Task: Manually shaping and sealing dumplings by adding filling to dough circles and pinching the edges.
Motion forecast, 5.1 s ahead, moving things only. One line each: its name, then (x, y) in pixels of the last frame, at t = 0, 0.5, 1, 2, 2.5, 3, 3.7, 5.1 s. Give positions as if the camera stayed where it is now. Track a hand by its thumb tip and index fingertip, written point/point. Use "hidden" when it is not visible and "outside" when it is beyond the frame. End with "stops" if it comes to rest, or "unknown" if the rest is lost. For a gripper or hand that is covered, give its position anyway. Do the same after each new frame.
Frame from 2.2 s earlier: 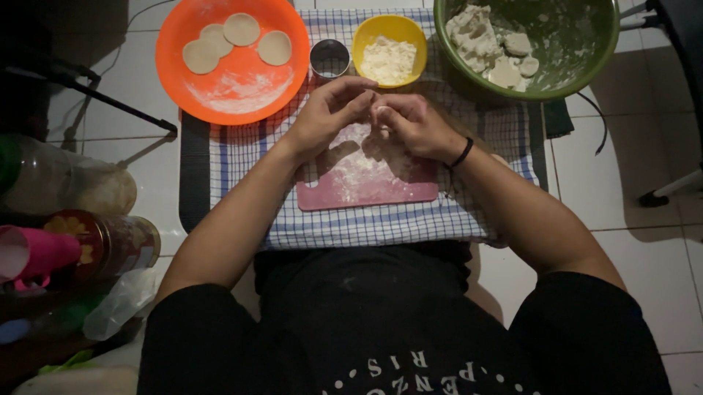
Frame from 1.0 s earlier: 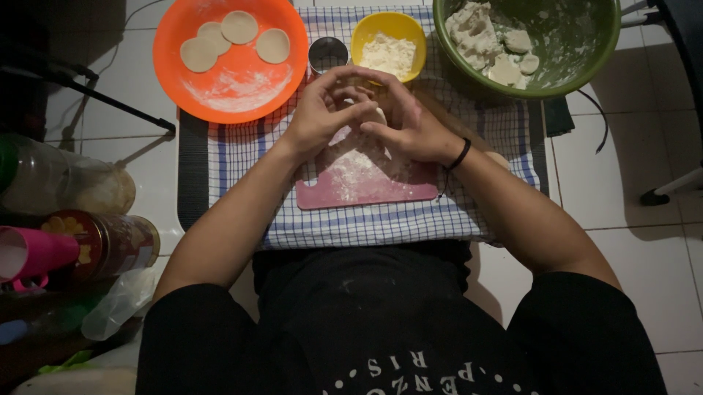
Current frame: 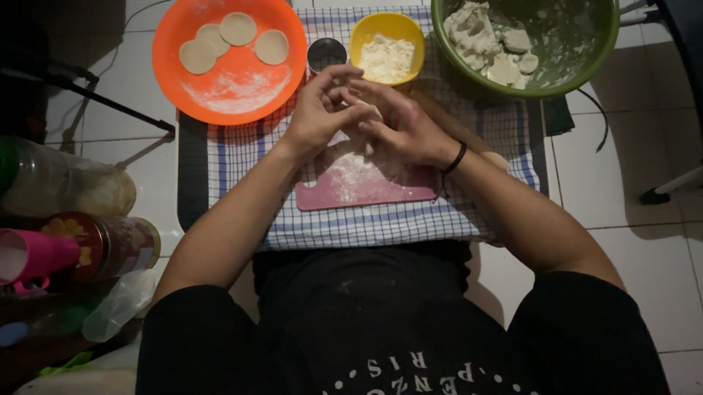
left hand: (365, 114)/(360, 72) (365, 104)/(374, 96) (366, 105)/(369, 105) (356, 97)/(361, 95) (363, 102)/(362, 102) (368, 106)/(373, 93) (369, 105)/(368, 99) (370, 106)/(368, 112)
right hand: (363, 130)/(350, 83) (371, 117)/(367, 78) (366, 117)/(360, 70) (370, 112)/(372, 127) (358, 129)/(380, 141) (366, 119)/(385, 142) (363, 131)/(383, 150) (366, 125)/(385, 143)

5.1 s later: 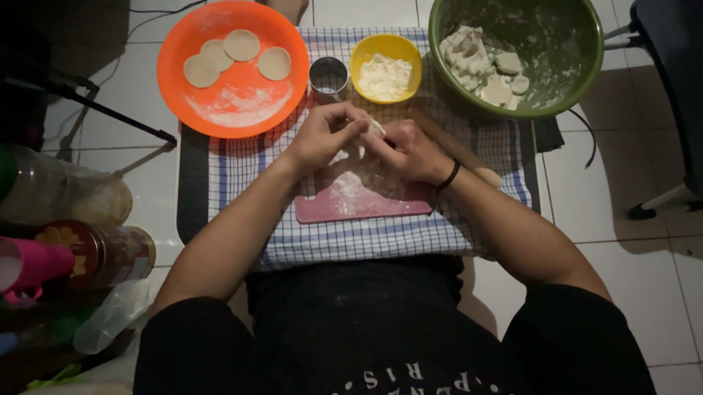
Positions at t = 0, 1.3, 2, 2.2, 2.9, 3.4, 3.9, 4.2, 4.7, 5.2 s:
left hand: (370, 122)/(367, 127) (370, 118)/(374, 109) (372, 123)/(370, 96) (373, 125)/(376, 109) (359, 107)/(367, 102) (371, 122)/(374, 109) (362, 115)/(368, 110) (365, 122)/(371, 113) (361, 113)/(366, 112) (371, 124)/(370, 126)

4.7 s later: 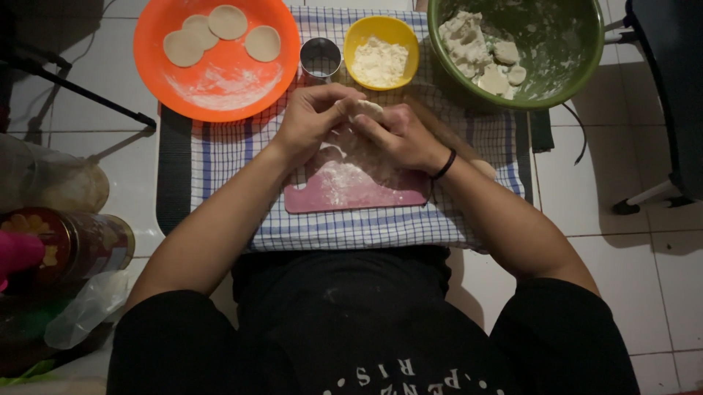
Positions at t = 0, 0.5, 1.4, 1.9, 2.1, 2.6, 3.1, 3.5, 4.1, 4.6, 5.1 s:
left hand: (355, 97)/(359, 96) (365, 109)/(363, 111) (368, 111)/(372, 107) (366, 102)/(368, 102) (369, 108)/(371, 107) (364, 107)/(365, 103) (363, 110)/(360, 101) (353, 94)/(356, 99) (365, 97)/(364, 96) (360, 98)/(362, 96) (357, 98)/(355, 96)
right hand: (357, 122)/(375, 142) (361, 127)/(381, 149) (358, 130)/(377, 148) (355, 129)/(375, 146) (355, 132)/(377, 149) (358, 128)/(373, 143) (355, 136)/(370, 138) (403, 87)/(381, 116) (367, 107)/(378, 123) (359, 124)/(380, 132) (357, 131)/(375, 129)

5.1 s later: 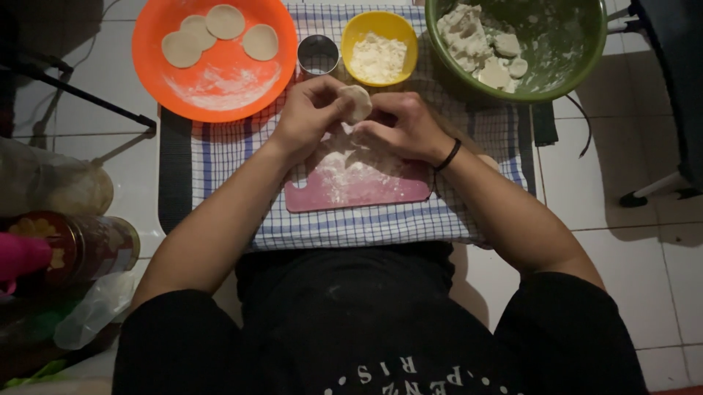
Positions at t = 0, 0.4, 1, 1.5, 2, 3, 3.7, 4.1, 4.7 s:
small round dough wrapper: (355, 103) (359, 100) (361, 110) (360, 120) (366, 110) (363, 114) (367, 114) (366, 119) (362, 122)
left hand: (353, 96)/(351, 94) (352, 90)/(355, 94) (357, 95)/(360, 98) (360, 110)/(357, 117) (365, 119)/(365, 99) (369, 132)/(362, 96) (366, 125)/(362, 131) (366, 124)/(361, 133) (370, 133)/(360, 140)
right hand: (354, 128)/(372, 127) (360, 112)/(377, 125) (365, 116)/(380, 137) (362, 117)/(387, 136) (374, 100)/(392, 130) (366, 111)/(385, 133) (365, 113)/(382, 136) (366, 108)/(384, 131) (367, 108)/(376, 127)

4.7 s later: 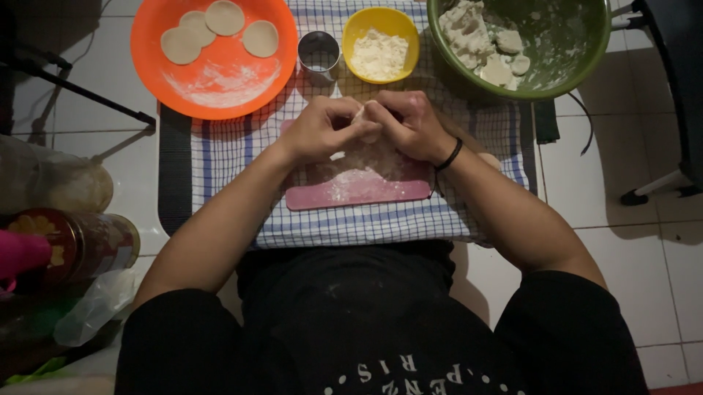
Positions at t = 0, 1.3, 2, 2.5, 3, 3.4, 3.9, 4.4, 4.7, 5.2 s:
small round dough wrapper: (366, 118) (362, 95) (356, 86) (325, 74) (364, 34) (374, 53) (378, 25) (366, 15) (373, 43) (360, 55)
left hand: (374, 130)/(363, 137) (355, 101)/(345, 86) (363, 95)/(358, 85) (322, 76)/(321, 67) (351, 50)/(358, 31) (372, 49)/(364, 48) (373, 11)/(365, 22) (370, 21)/(361, 9) (385, 25)/(379, 25) (379, 16)/(366, 15)
right hand: (371, 105)/(380, 123) (367, 102)/(370, 98) (367, 91)/(372, 95) (363, 112)/(384, 128) (366, 119)/(380, 132) (369, 119)/(380, 129) (371, 117)/(381, 130) (367, 120)/(373, 128) stops

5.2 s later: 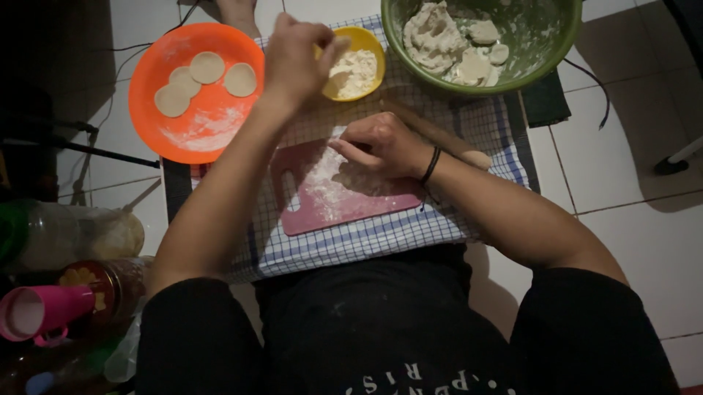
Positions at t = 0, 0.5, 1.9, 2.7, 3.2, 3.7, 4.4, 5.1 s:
small round dough wrapper: (333, 81) (324, 51) (323, 137) (327, 138) (325, 128) (322, 139) stops
left hand: (342, 42)/(331, 43) (311, 53)/(303, 24) (332, 154)/(323, 122) (329, 139)/(332, 136) (318, 129)/(321, 129) (321, 130)/(320, 133) (322, 131)/(319, 126) (330, 134)/(325, 136)
right hand: (338, 145)/(348, 154) (342, 137)/(338, 134) (334, 132)/(336, 139) (337, 145)/(346, 146) (333, 139)/(338, 135) (322, 156)/(336, 150) (329, 158)/(331, 131) (330, 148)/(351, 157)

